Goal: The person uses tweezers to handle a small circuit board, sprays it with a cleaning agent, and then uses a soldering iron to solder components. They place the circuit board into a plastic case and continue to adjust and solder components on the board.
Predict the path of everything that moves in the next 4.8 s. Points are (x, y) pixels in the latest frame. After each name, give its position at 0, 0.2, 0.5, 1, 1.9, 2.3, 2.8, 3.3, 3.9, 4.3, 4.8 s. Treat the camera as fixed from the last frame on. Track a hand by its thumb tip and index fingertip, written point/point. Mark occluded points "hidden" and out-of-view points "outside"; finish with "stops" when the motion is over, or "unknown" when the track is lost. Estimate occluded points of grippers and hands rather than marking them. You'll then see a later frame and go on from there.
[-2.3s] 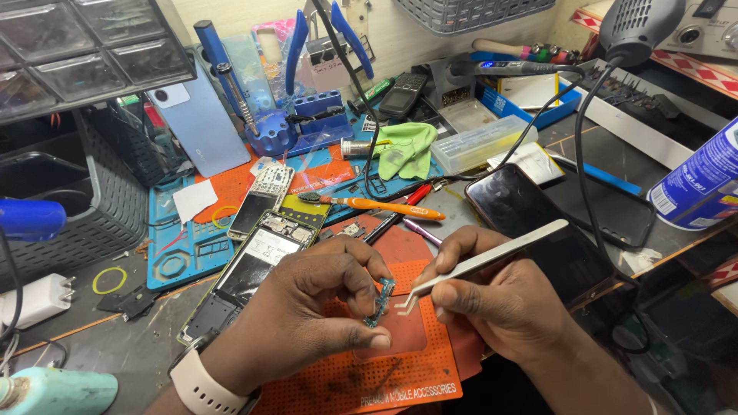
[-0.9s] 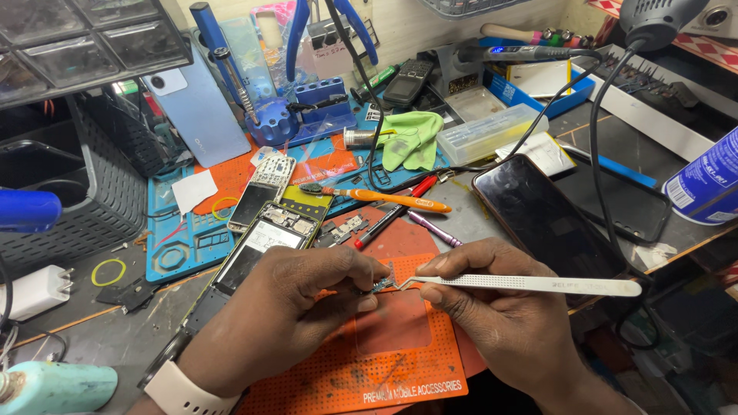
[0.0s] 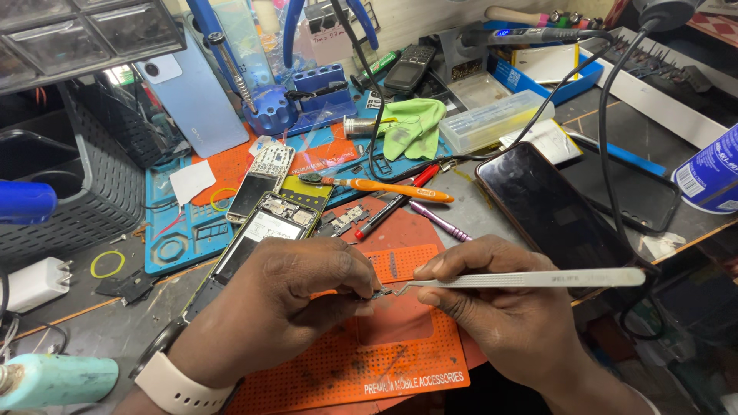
silver bent-tip tweezers: (521, 279) (519, 257) (524, 256) (512, 240) (518, 241) (521, 244) (502, 239) (515, 243) (527, 244) (510, 226) (390, 211)
small blue circuit board: (379, 293) (383, 284) (385, 276) (394, 284) (391, 281) (391, 284) (399, 303) (394, 294) (393, 288) (380, 276) (375, 277)
left hand: (360, 309)/(360, 298) (369, 298)/(359, 285) (374, 299)/(356, 281) (378, 313)/(365, 296) (375, 310)/(359, 292) (386, 314)/(363, 301) (383, 334)/(365, 315) (378, 321)/(362, 304) (379, 321)/(358, 302) (362, 293)/(347, 283) (359, 302)/(341, 286)
right hand: (428, 296)/(438, 277) (431, 284)/(439, 265) (443, 277)/(453, 260) (456, 272)/(462, 252) (462, 265)/(466, 244) (448, 272)/(455, 254) (458, 278)/(454, 258) (467, 275)/(466, 254) (458, 271)/(464, 251) (461, 265)/(454, 222) (579, 154)/(660, 119)

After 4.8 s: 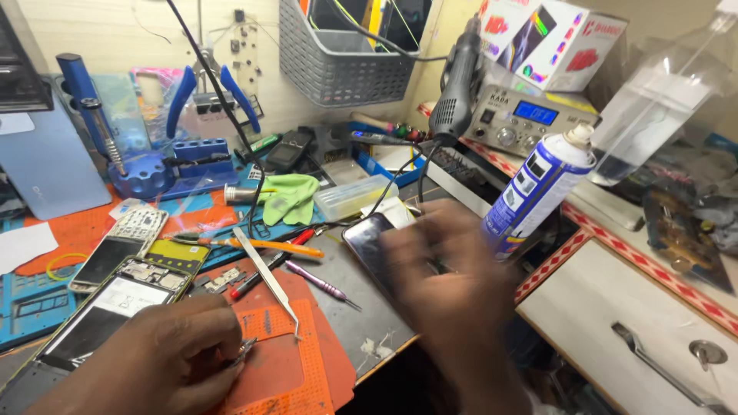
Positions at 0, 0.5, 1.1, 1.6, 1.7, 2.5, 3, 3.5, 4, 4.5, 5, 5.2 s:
silver bent-tip tweezers: (266, 278) (266, 278) (266, 278) (266, 278) (266, 278) (266, 278) (266, 278) (266, 278) (266, 278) (266, 278) (266, 278) (250, 280)
small blue circuit board: (246, 349) (244, 365) (243, 377) (230, 382) (226, 387) (231, 383) (246, 382) (246, 385) (233, 394) (225, 388) (219, 403) (222, 400)
blue and white spray can: (537, 190) (450, 313) outside outside outside outside outside (528, 286) (512, 211) (479, 209) (392, 265) hidden
left hand: (229, 378)/(209, 363) (236, 391)/(212, 378) (242, 394)/(208, 385) (235, 399)/(200, 395) (231, 405)/(200, 403) (232, 400)/(205, 402) (243, 398)/(216, 398) (234, 407)/(208, 391) (234, 410)/(205, 399) (232, 405)/(197, 394) outside/(182, 410) outside

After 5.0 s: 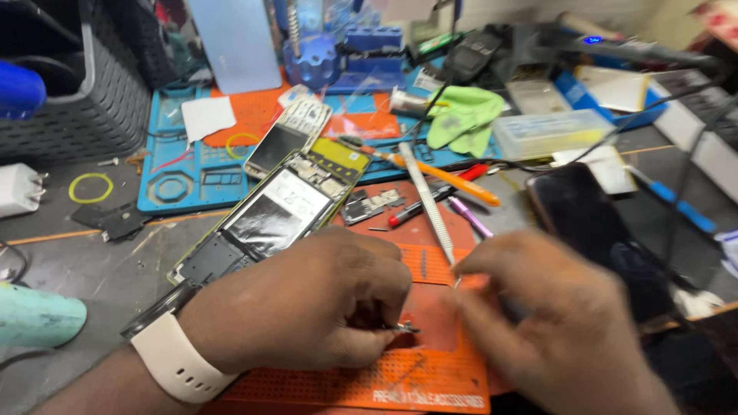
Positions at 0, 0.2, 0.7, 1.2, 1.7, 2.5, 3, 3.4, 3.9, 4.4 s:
silver bent-tip tweezers: (430, 207) (432, 194) (538, 340) (480, 387) (455, 370) (457, 374) (463, 372) (484, 353) (558, 396) (584, 401)
small blue circuit board: (402, 330) (411, 335) (413, 340) (411, 336) (410, 333) (413, 343) (414, 344) (412, 338) stops
left hand: (389, 343)/(365, 322) (385, 349)/(360, 329) (389, 341)/(379, 319) (396, 344)/(377, 326) (397, 352)/(375, 333) (397, 352)/(372, 333) (396, 340)/(371, 322) (389, 346)/(372, 330) (429, 362)/(406, 332) (428, 366)/(406, 335)
right hand: (451, 295)/(463, 256) (450, 249)/(464, 204) (557, 332)/(536, 317) (547, 400)/(530, 399) (523, 387)/(516, 374) (521, 385)/(515, 372) (519, 383)/(513, 368) (490, 379)/(504, 368) (472, 374)/(477, 365) (477, 377)/(476, 364)

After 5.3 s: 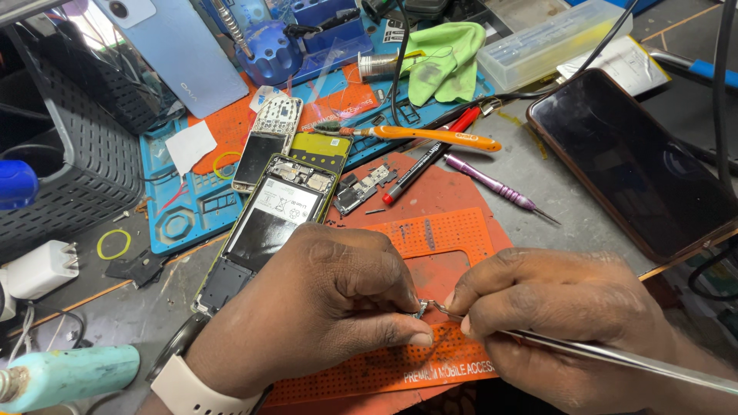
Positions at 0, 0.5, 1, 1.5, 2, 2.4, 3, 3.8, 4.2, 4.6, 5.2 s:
silver bent-tip tweezers: (588, 352) (596, 352) (563, 289) (458, 206) (483, 226) (497, 235) (507, 241) (534, 249) (536, 244) (593, 271) (589, 289)
small blue circuit board: (421, 308) (421, 311) (427, 299) (411, 304) (395, 308) (395, 308) (395, 308) (395, 308) (395, 308) hidden hidden
small clear plastic drawer: hidden hidden outside outside outside outside outside outside outside (391, 297) (403, 305)
black tape strip with two charging ports: hidden hidden hidden hidden hidden hidden hidden hidden hidden (415, 328) (399, 316)
left hand: (423, 345)/(402, 315) (425, 352)/(403, 317) (410, 354)/(396, 331) (346, 248)/(317, 239) outside outside outside outside outside (377, 385)/(334, 381) (372, 354)/(359, 349)
right hand: (483, 343)/(478, 332) (479, 338)/(476, 331) (518, 282)/(522, 266) (448, 211)/(450, 195) (447, 224)/(449, 209) (451, 234)/(449, 220) (451, 242)/(455, 229) (454, 247)/(455, 228) (462, 246)/(457, 224) (508, 251)/(504, 223) (526, 271)/(590, 231)

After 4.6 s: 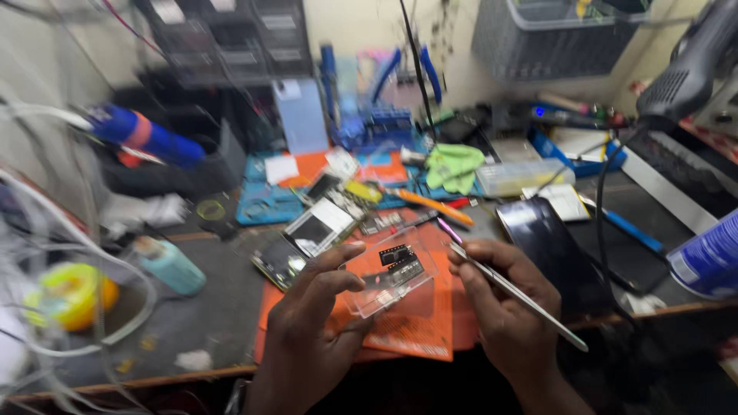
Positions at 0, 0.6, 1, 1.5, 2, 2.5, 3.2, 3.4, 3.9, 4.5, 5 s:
silver bent-tip tweezers: (515, 294) (506, 295) (493, 304) (463, 301) (459, 295) (457, 306) (465, 312) (465, 310) (460, 309) (495, 289) (496, 274)
small clear plastic drawer: (390, 271) (391, 287) (390, 288) (397, 290) (396, 284) (389, 275) stops
black tape strip with two charging ports: (401, 273) (398, 292) (400, 296) (405, 302) (403, 295) (405, 293) (408, 289) (417, 300) (410, 297) (417, 296) (420, 292)
left hand: (369, 308)/(352, 280) (367, 304)/(362, 293) (378, 304)/(358, 285) (375, 312)/(363, 304) (373, 300)/(368, 276) (386, 299)/(373, 262) (383, 301)/(374, 281) (381, 295)/(366, 296) (383, 293)/(367, 291) (375, 304)/(368, 286) (377, 309)/(367, 286)
right hand: (468, 270)/(469, 253) (474, 279)/(513, 263) (483, 300)/(497, 290) (479, 302)/(487, 272) (460, 297)/(476, 282) (470, 323)/(464, 287) (484, 327)/(481, 277) (478, 324)/(480, 273) (478, 323)/(469, 273) (484, 276)/(491, 263) (495, 266)/(502, 257)

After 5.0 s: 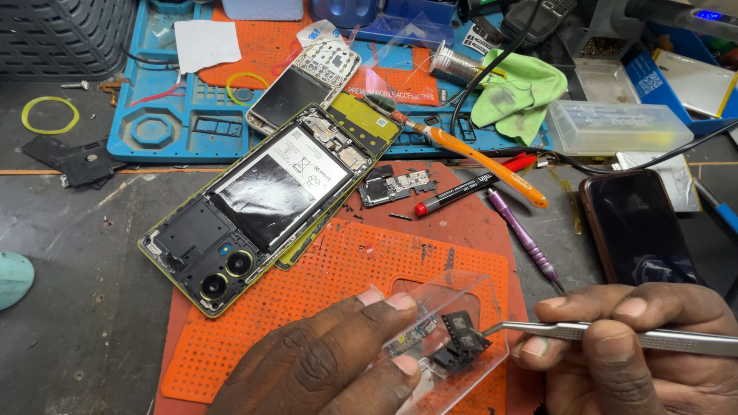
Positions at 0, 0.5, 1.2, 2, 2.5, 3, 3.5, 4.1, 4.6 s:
silver bent-tip tweezers: (617, 335) (634, 296) (586, 279) (604, 293) (607, 300) (664, 345) (641, 331) hidden hidden
small clear plastic drawer: (445, 339) (360, 299) hidden hidden outside hidden hidden hidden hidden
black tape strip with two charging ports: (465, 332) (464, 340) (464, 340) (464, 340) (464, 340) (464, 340) (464, 340) (464, 340) (486, 327)
left hand: (409, 388)/(401, 360) (350, 372)/(309, 326) unknown
right hand: (620, 322)/(629, 305) (565, 299)/(584, 282) (535, 266)/(536, 263) (549, 283)/(553, 276) (555, 288)/(559, 281) (589, 332)/(609, 303) (613, 328)/(639, 317) (586, 335)/(577, 316) (500, 340)/(507, 321)

